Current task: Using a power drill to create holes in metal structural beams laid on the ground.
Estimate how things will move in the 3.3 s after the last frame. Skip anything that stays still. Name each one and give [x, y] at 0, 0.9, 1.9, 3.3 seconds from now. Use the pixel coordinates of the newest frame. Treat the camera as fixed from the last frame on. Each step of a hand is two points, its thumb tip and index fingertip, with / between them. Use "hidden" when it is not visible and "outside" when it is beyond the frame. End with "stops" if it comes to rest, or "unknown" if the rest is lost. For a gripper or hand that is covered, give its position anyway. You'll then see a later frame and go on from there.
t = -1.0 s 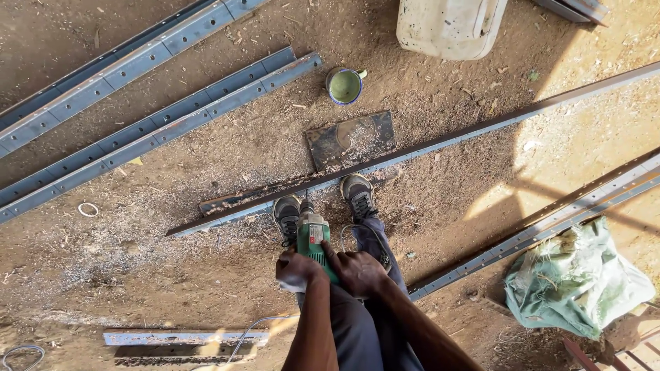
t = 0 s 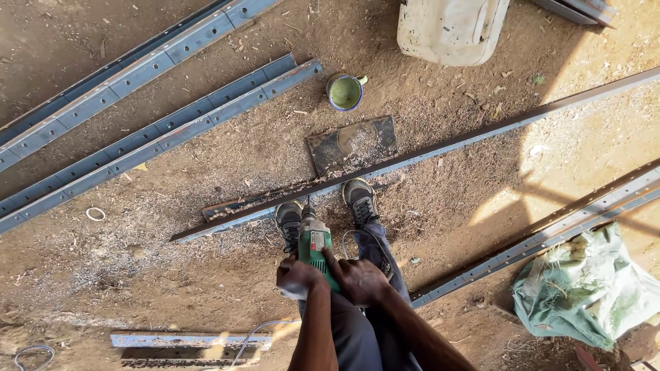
green power drill: [315, 247] [314, 249] [311, 251] [286, 283]
left hand: [285, 265]/[296, 255] [286, 268]/[295, 255] [284, 268]/[290, 267] [275, 262]/[286, 257]
right hand: [342, 283]/[327, 248] [340, 286]/[326, 249] [338, 286]/[318, 251] [312, 308]/[301, 273]

